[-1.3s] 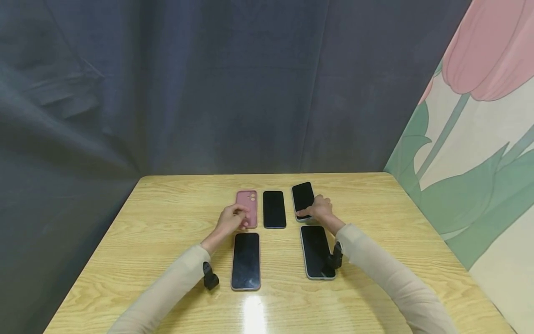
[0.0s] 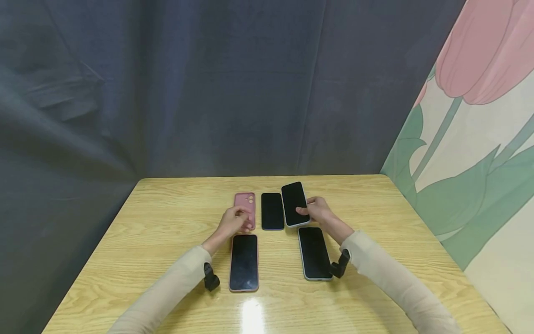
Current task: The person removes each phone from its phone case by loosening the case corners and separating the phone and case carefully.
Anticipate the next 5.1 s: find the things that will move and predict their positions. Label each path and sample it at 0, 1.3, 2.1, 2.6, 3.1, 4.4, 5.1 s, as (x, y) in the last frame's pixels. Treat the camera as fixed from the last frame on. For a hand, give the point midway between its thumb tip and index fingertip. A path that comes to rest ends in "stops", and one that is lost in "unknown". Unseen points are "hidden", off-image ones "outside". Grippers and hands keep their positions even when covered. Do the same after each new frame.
black smartphone: (295, 203) (277, 211) (271, 214) (269, 217) (270, 215) (278, 217) (274, 219)
light blue phone case: (295, 204) (277, 212) (271, 214) (269, 217) (270, 215) (278, 217) (274, 219)
left hand: (255, 213) (267, 210) (272, 213) (271, 216) (272, 214) stops
right hand: (306, 206) (287, 217) (282, 219) (279, 221) (284, 205) (296, 200) (291, 202)

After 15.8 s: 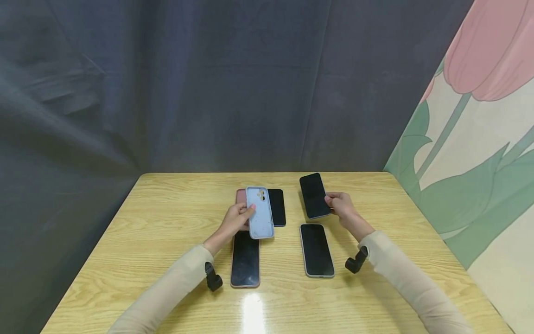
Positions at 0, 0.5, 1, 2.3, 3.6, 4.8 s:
black smartphone: (315, 195) (327, 198) (334, 201) (335, 204) stops
light blue phone case: (259, 212) (262, 213) (262, 214) (262, 215) (271, 204) (297, 197)
left hand: (261, 205) (261, 208) (263, 207) (263, 207) (271, 198) (295, 191)
right hand: (332, 196) (344, 199) (351, 201) (353, 205) (346, 208) (340, 217)

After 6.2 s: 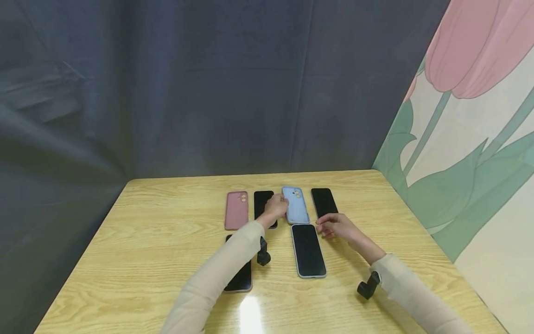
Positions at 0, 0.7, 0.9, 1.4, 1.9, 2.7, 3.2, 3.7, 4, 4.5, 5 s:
smartphone in pink case: (239, 274) (239, 274) (239, 274) (239, 274) (239, 274) (239, 274) (239, 274) (235, 266) (235, 262) (236, 259) (244, 249)
left hand: (292, 197) (293, 196) (292, 198) (282, 201) (273, 204) (243, 221) (232, 232) (234, 235) (233, 230) (233, 229) (242, 223)
right hand: (326, 225) (324, 225) (323, 226) (311, 232) (291, 235) (262, 239) (258, 247) (255, 240) (252, 237) (253, 231) (264, 221)

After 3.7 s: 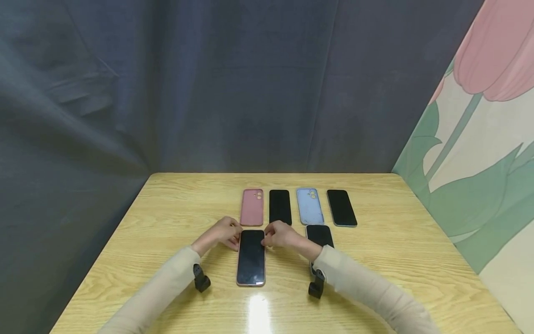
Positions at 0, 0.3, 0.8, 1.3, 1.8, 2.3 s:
smartphone in pink case: (251, 258) (250, 255) (252, 252) (260, 242) (267, 228) (273, 217)
left hand: (248, 231) (247, 226) (248, 225) (256, 220) (268, 224) (275, 212)
right hand: (269, 238) (266, 234) (267, 228) (278, 219) (286, 206) (284, 195)

